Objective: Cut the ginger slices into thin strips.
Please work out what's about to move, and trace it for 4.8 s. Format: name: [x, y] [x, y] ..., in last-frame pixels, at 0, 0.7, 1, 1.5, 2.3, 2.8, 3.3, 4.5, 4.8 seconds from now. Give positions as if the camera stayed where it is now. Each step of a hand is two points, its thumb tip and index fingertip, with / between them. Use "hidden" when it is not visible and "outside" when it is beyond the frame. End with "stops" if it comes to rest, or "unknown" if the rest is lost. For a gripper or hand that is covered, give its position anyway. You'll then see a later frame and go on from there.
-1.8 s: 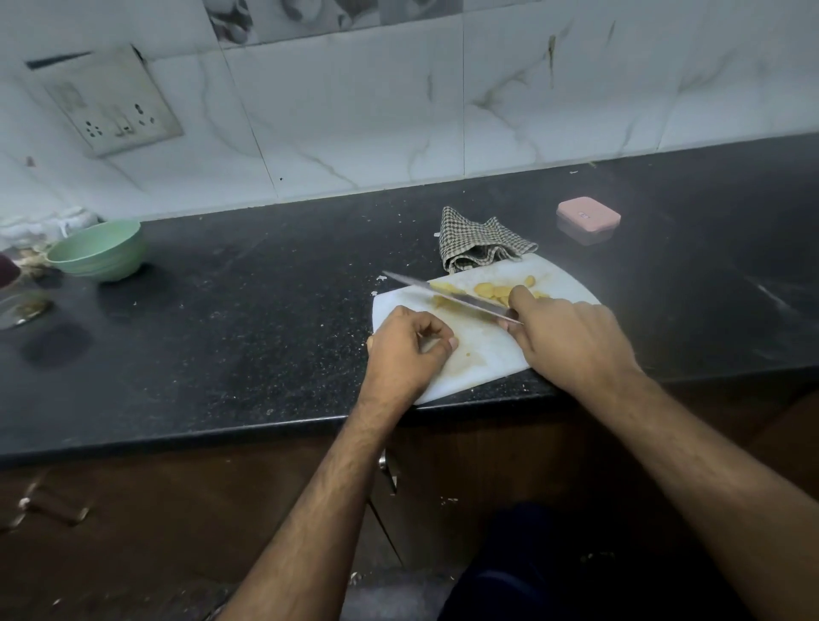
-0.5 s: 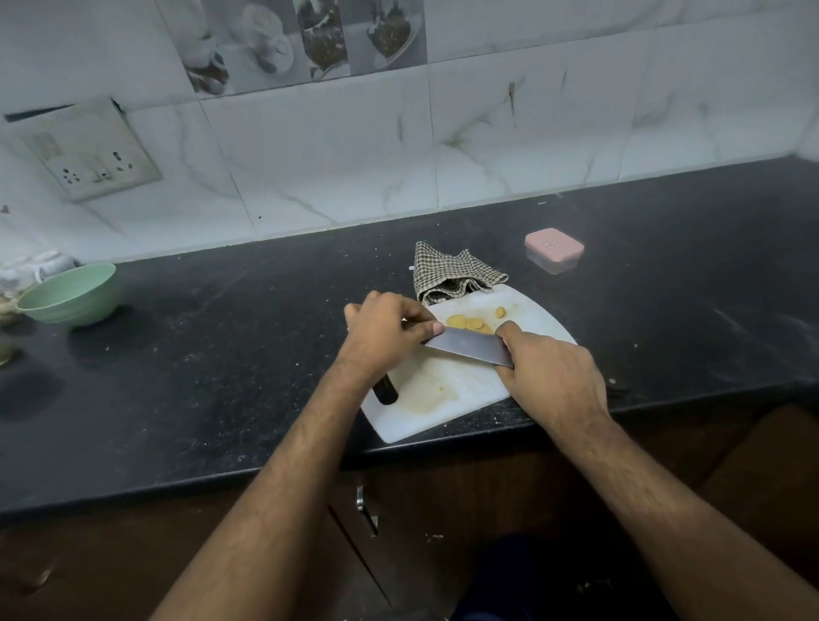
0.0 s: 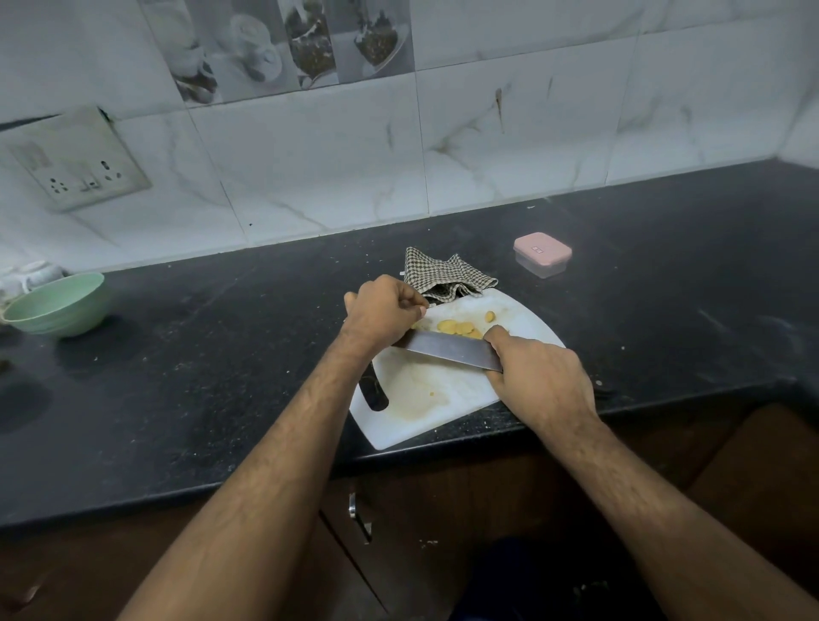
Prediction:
steel kitchen knife: [473, 353] [476, 354] [475, 352] [477, 353] [456, 374] [458, 381] [447, 388] [440, 390] [443, 384]
yellow ginger slice: [445, 325] [454, 323] [451, 304] [424, 323] [426, 376] [427, 375] [423, 378] [416, 379] [416, 380]
left hand: [423, 303]/[425, 306] [453, 329]/[453, 318] [453, 312]/[444, 306] [424, 322]/[420, 321] [421, 372]/[414, 369] [421, 372]/[420, 374] [416, 376]/[418, 381] [408, 380]/[410, 394] [411, 384]/[413, 391]
right hand: [490, 355]/[491, 344] [488, 354]/[489, 342] [488, 353]/[489, 342] [489, 350]/[491, 342] [472, 372]/[496, 398] [479, 380]/[491, 395] [473, 393]/[474, 397] [465, 402]/[469, 406] [456, 387]/[471, 398]

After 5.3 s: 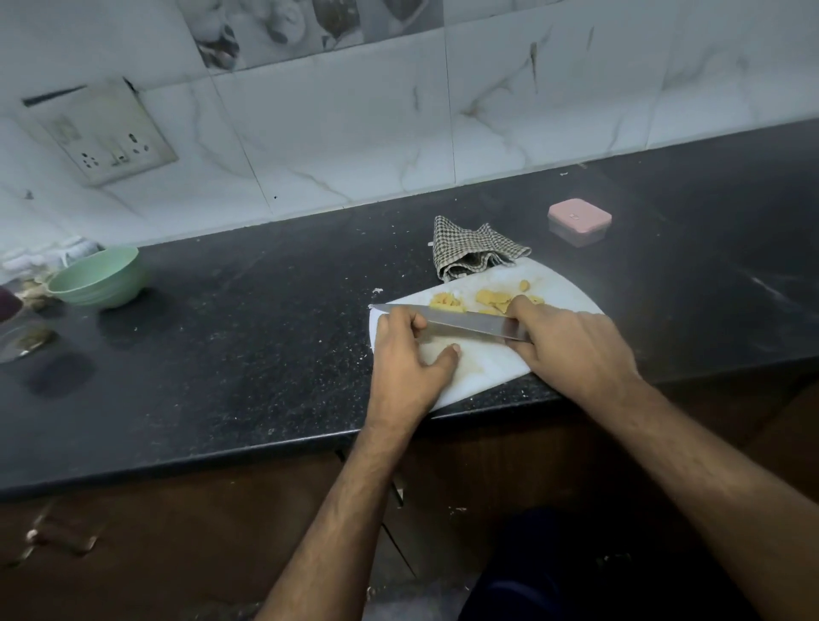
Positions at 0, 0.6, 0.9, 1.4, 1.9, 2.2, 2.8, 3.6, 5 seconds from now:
steel kitchen knife: [491, 327] [503, 330] [500, 330] [508, 330] [510, 333] [508, 331] [494, 323] [485, 315] [481, 335]
yellow ginger slice: [431, 338] [453, 309] [450, 297] hidden hidden hidden hidden hidden hidden
yellow ginger slice: [488, 313] [488, 313] [488, 313] [496, 310] [494, 313] [493, 304] [443, 299] [455, 333] [458, 338]
left hand: [453, 347]/[425, 328] [461, 306]/[447, 322] [455, 287]/[445, 288] [495, 315]/[489, 297] [490, 320]/[479, 305] [488, 307]/[483, 304] [445, 294]/[438, 297] [453, 326]/[446, 329] [451, 338]/[446, 334]
right hand: [498, 333]/[513, 318] [507, 332]/[519, 314] [508, 330]/[515, 313] [509, 330]/[516, 311] [513, 331]/[520, 316] [512, 330]/[520, 316] [502, 323]/[514, 319] [504, 313]/[515, 328] [507, 341]/[501, 339]

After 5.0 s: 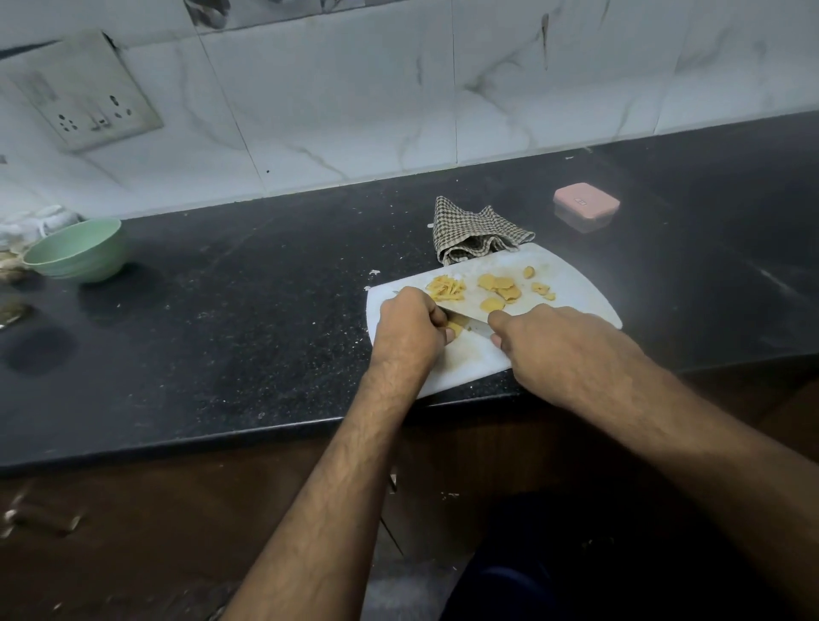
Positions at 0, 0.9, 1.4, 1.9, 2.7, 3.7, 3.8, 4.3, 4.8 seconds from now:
steel kitchen knife: [479, 327] [466, 331] [462, 331] [468, 329] [471, 335] stops
right hand: [506, 334]/[500, 331] [492, 340]/[485, 335] [493, 346]/[480, 334] [498, 340]/[488, 330] [487, 341]/[496, 346] [503, 342]/[497, 334] [504, 345]/[496, 336] [487, 341]/[491, 340] [496, 343]/[493, 340]

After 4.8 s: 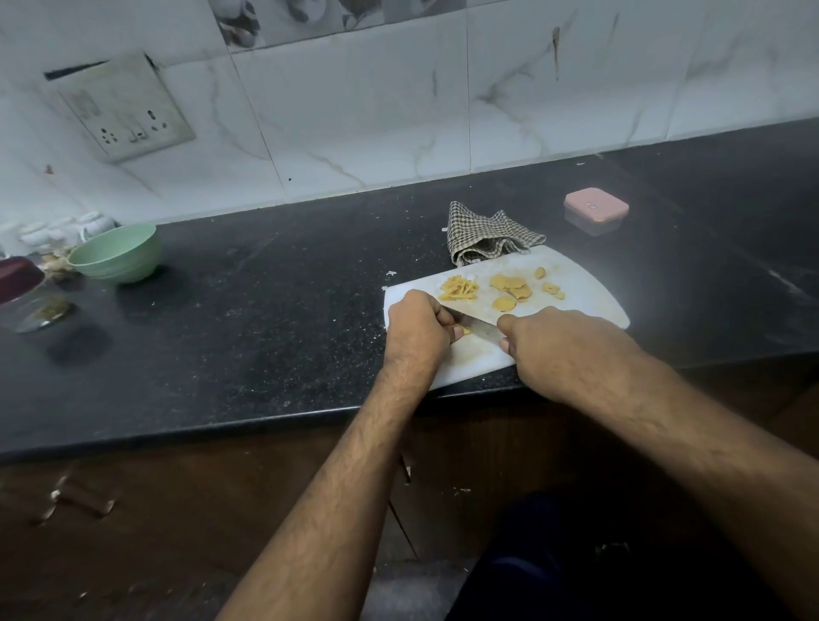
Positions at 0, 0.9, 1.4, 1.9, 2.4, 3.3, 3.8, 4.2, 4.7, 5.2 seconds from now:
right hand: [510, 336]/[507, 333] [497, 337]/[502, 340] [516, 346]/[507, 339] [518, 360]/[505, 343] [511, 343]/[514, 345] [523, 355]/[513, 347] [520, 360]/[516, 348] [521, 367]/[511, 353] [520, 364]/[512, 354] [518, 350]/[517, 349]

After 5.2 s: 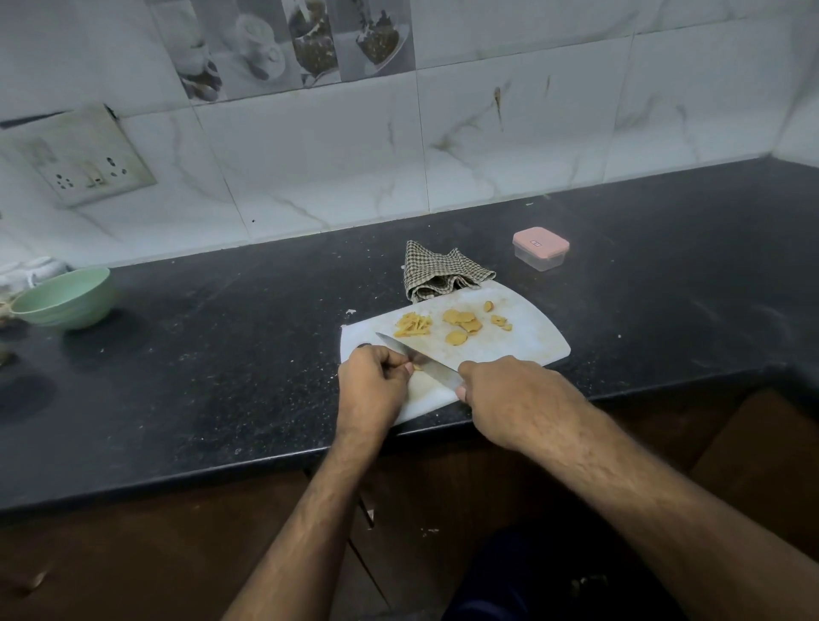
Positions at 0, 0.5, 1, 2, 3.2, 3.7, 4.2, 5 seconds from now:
steel kitchen knife: [445, 375] [441, 378] [450, 349] [478, 320] [485, 312] stops
yellow ginger slice: [417, 366] [418, 365] [423, 365] [425, 362] [421, 353] [415, 320] hidden hidden
left hand: [408, 364]/[411, 367] [408, 366]/[414, 368] [405, 361]/[409, 365] [429, 366]/[424, 359] [422, 361]/[419, 351] [418, 324]/[412, 320] [465, 336]/[451, 335] [473, 349]/[461, 338]
right hand: [465, 385]/[467, 383] [468, 394]/[460, 388] [457, 349]/[470, 336] [499, 330]/[504, 318] [516, 318]/[515, 303] stops

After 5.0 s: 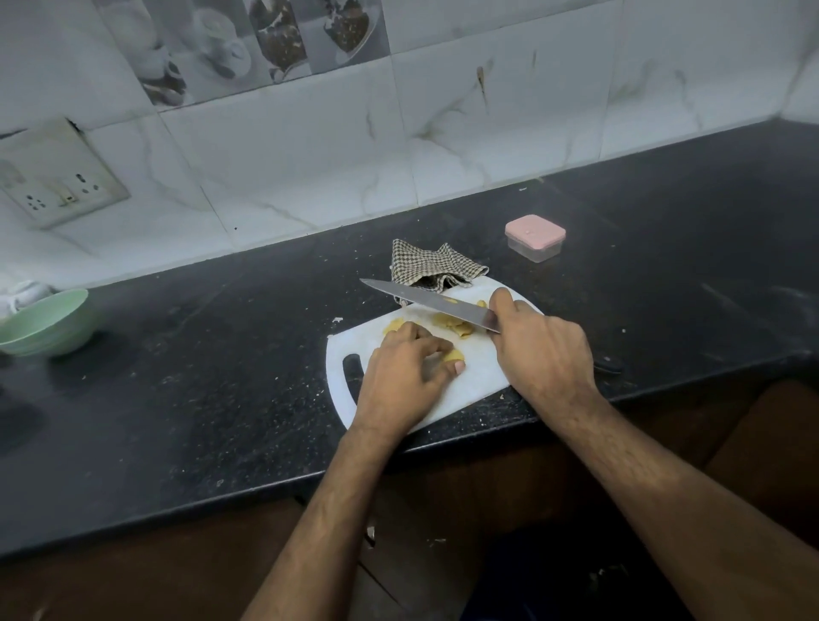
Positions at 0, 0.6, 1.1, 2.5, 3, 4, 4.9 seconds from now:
steel kitchen knife: [472, 314] [462, 339] [465, 369] [459, 372] [451, 374] stops
yellow ginger slice: [453, 357] [426, 368] stops
left hand: [462, 359]/[450, 346] [438, 369]/[421, 363] [434, 367]/[420, 369] [427, 372]/[420, 382] [428, 372]/[418, 382] [427, 372]/[416, 384] [421, 372]/[412, 384]
right hand: [502, 321]/[503, 309] [468, 347]/[484, 333] [474, 371]/[496, 373] [478, 373]/[497, 380] [472, 381]/[485, 387] [473, 389]/[485, 392] [472, 382]/[486, 389]

